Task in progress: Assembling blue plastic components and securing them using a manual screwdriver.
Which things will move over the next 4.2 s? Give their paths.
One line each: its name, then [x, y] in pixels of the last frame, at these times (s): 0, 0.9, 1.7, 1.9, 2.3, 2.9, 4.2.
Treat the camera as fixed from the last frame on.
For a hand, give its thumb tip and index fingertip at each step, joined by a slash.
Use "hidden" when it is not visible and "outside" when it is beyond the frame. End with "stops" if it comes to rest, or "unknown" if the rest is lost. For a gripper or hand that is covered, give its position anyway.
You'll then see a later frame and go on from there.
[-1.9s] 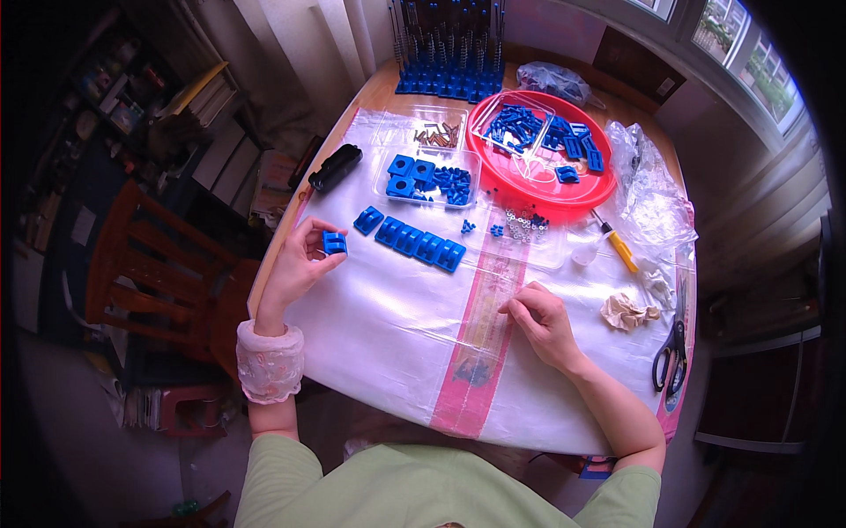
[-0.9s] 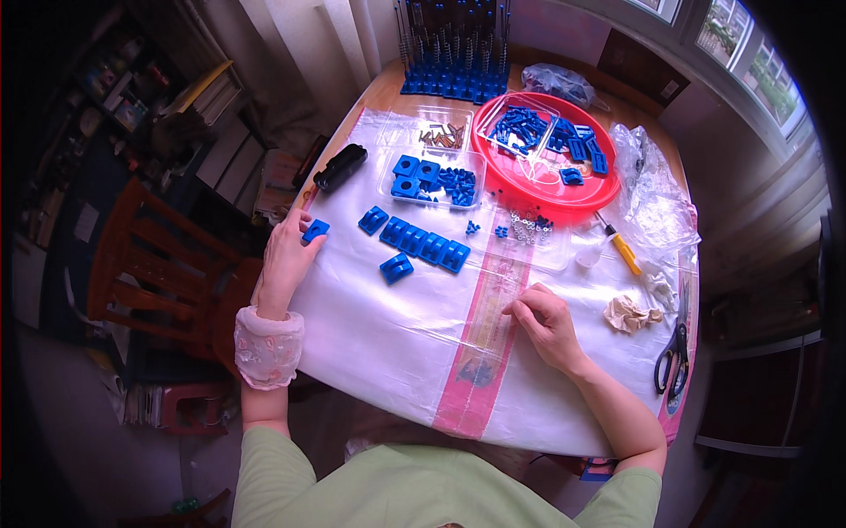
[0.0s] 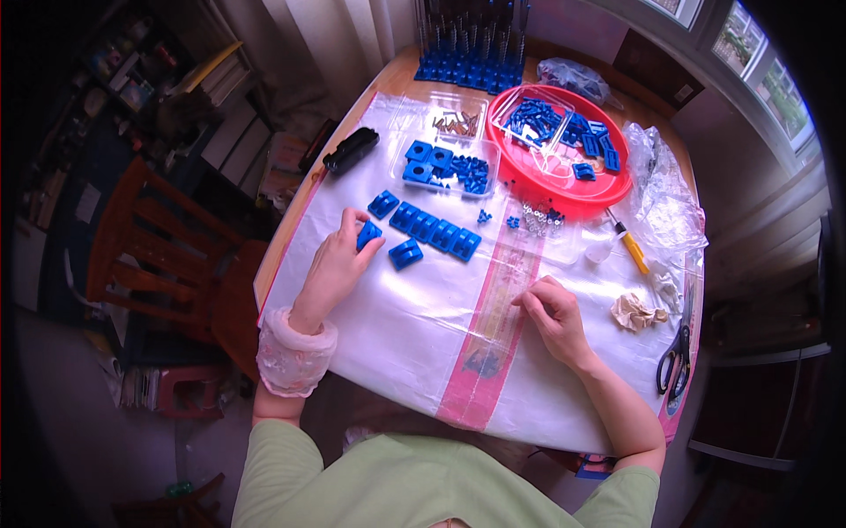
blue plastic block: [368, 236] [394, 251] [386, 245] stops
left hand: [381, 239]/[367, 222] [413, 265]/[388, 228] [402, 282]/[385, 237] [398, 284]/[382, 235] [389, 297]/[379, 243] [362, 213]/[371, 187] [382, 258]/[389, 225]
right hand: [525, 296]/[517, 301] [532, 296]/[523, 302] [542, 305]/[539, 303] [540, 303]/[537, 300] [539, 296]/[538, 295] [491, 278]/[487, 250] [431, 277]/[431, 249]

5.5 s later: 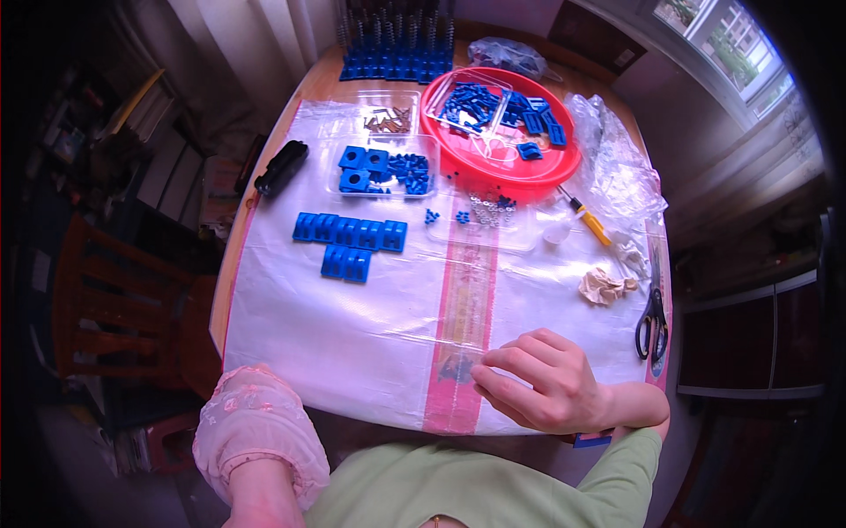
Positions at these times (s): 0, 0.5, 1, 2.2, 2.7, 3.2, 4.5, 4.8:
right hand: [492, 383]/[483, 367] [618, 256]/[630, 239] [659, 227]/[657, 225] [565, 326]/[568, 281] [540, 291]/[539, 265] [465, 128]/[470, 122] [471, 116]/[469, 108] [470, 117]/[467, 108]

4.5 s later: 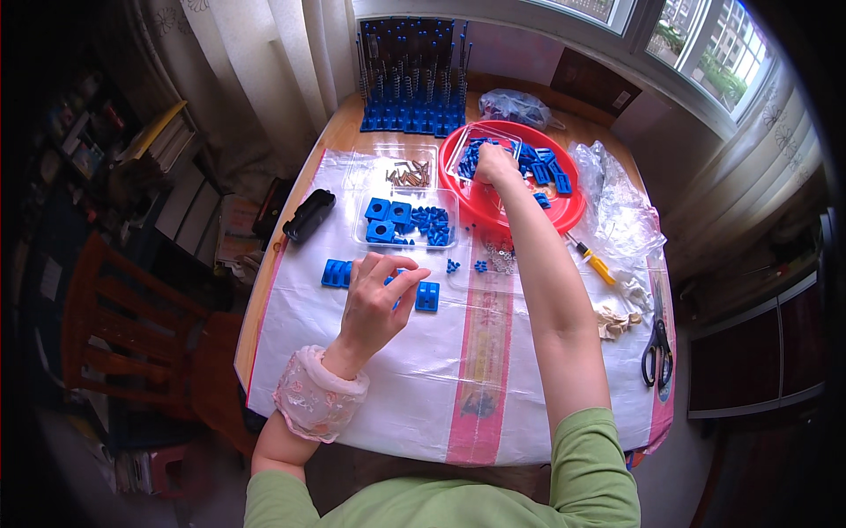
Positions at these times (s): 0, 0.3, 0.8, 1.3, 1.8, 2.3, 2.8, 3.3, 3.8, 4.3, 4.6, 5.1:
handful of blue plastic pegs: hidden hidden hidden hidden hidden hidden hidden hidden hidden hidden [472, 193] [500, 323]
left hand: [417, 284]/[427, 274] [414, 282]/[426, 274] [406, 279]/[418, 271] [410, 278]/[421, 269] [411, 279]/[423, 270] [410, 277]/[420, 269] [408, 277]/[420, 270] [407, 275]/[418, 267] [404, 274]/[415, 265] [405, 271]/[415, 263] [407, 276]/[416, 268] [410, 279]/[421, 272]
right hand: [485, 167]/[483, 159] [484, 168]/[481, 159] [473, 164]/[468, 152] [472, 325]/[468, 312] [560, 334]/[570, 331] [497, 219]/[500, 213] [462, 176]/[481, 162] [469, 176]/[482, 159] [470, 175]/[483, 155] [480, 163]/[492, 154] [474, 202]/[481, 187] [503, 331]/[504, 311]

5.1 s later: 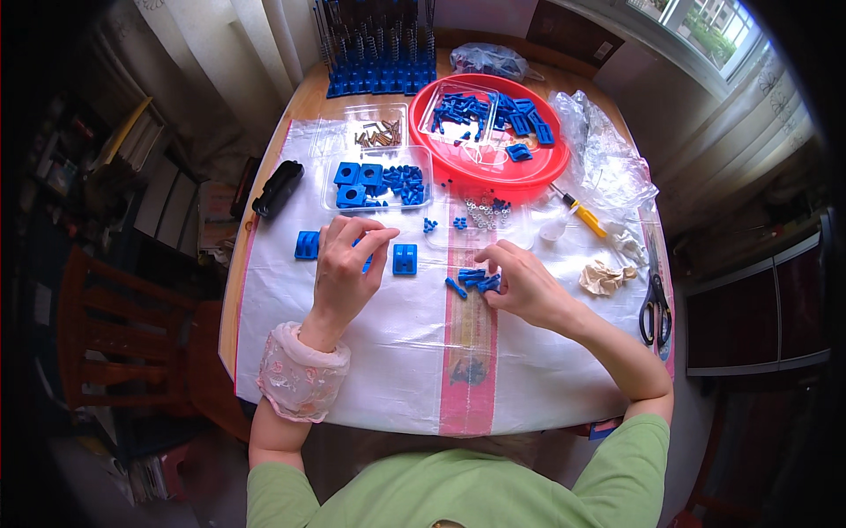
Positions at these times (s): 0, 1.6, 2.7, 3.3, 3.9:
blue plastic block: [404, 259] [404, 259] [404, 259] [406, 260] [440, 302]
handful of blue plastic pegs: [484, 282] [477, 280] [477, 283] [476, 279] [467, 269]
right hand: [488, 291]/[487, 269] [492, 286]/[489, 276] [488, 302]/[490, 284] [472, 289]/[472, 270] [464, 290]/[475, 282]

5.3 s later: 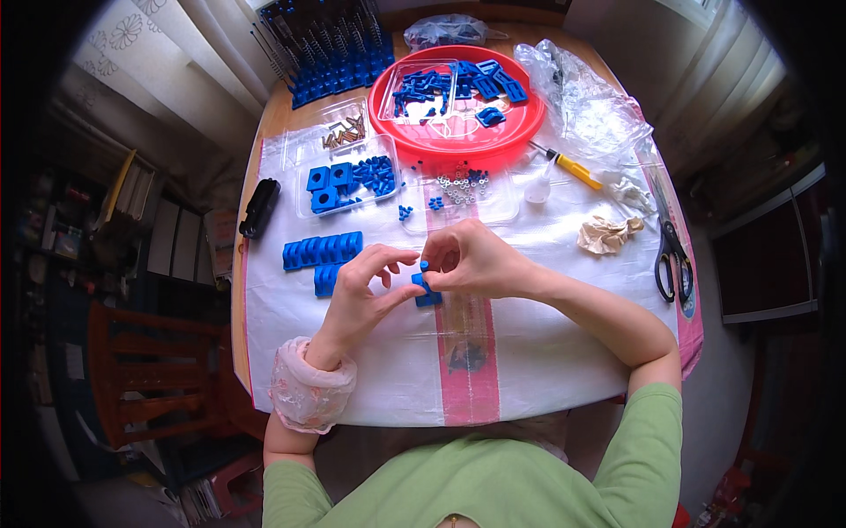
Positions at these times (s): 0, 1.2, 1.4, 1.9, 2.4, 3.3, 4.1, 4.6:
small blue plastic peg: [424, 268] [423, 285] [424, 283] [424, 289] [422, 286] [419, 280] stops
left hand: [421, 292]/[420, 257] [424, 300]/[427, 281] [424, 296]/[428, 281] [424, 296]/[431, 279] [423, 293]/[429, 279] [423, 289]/[426, 276] [425, 289]/[428, 270] [424, 287]/[427, 268]
right hand: [425, 279]/[427, 273] [434, 295]/[435, 285] [434, 294]/[435, 282] [437, 298]/[433, 284] [434, 293]/[435, 281] [454, 277]/[454, 263] [436, 288]/[425, 271] [430, 285]/[431, 271]

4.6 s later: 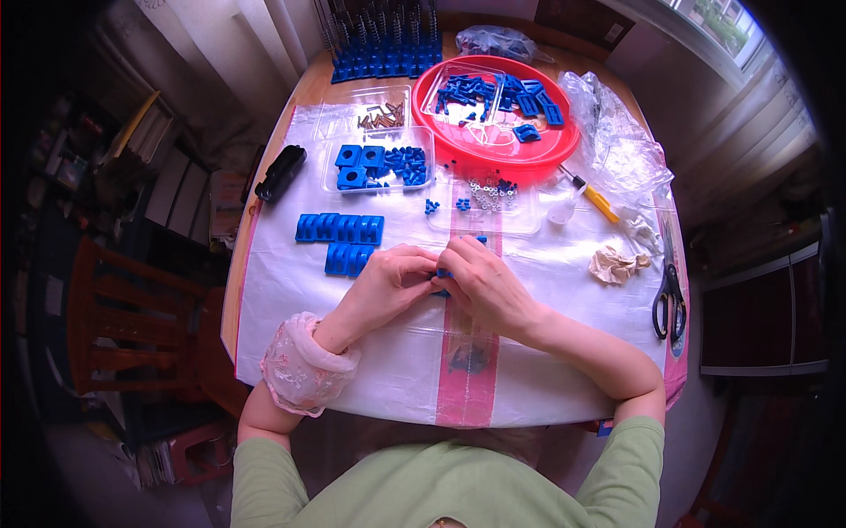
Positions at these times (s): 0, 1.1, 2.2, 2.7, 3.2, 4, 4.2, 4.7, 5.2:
blue plastic block: [443, 288] [438, 266] [445, 255] [442, 259] [442, 258] [441, 259] [427, 267] [424, 275] [426, 280]
small blue plastic peg: [440, 273] [423, 245] [425, 252] [420, 254] [421, 255] [419, 256] [420, 258] [422, 263] [425, 267]
left hand: [437, 283]/[443, 265] [422, 251]/[438, 248] [425, 257]/[433, 241] [421, 255]/[430, 247] [421, 256]/[430, 248] [417, 259]/[427, 251] [406, 269]/[418, 256] [414, 273]/[423, 259] [428, 276]/[429, 265]
right hand: [444, 282]/[447, 268] [446, 269]/[458, 244] [446, 277]/[446, 229] [446, 279]/[445, 234] [446, 279]/[445, 235] [442, 286]/[446, 228] [441, 289]/[447, 223] [441, 288]/[438, 250] [450, 276]/[444, 253]

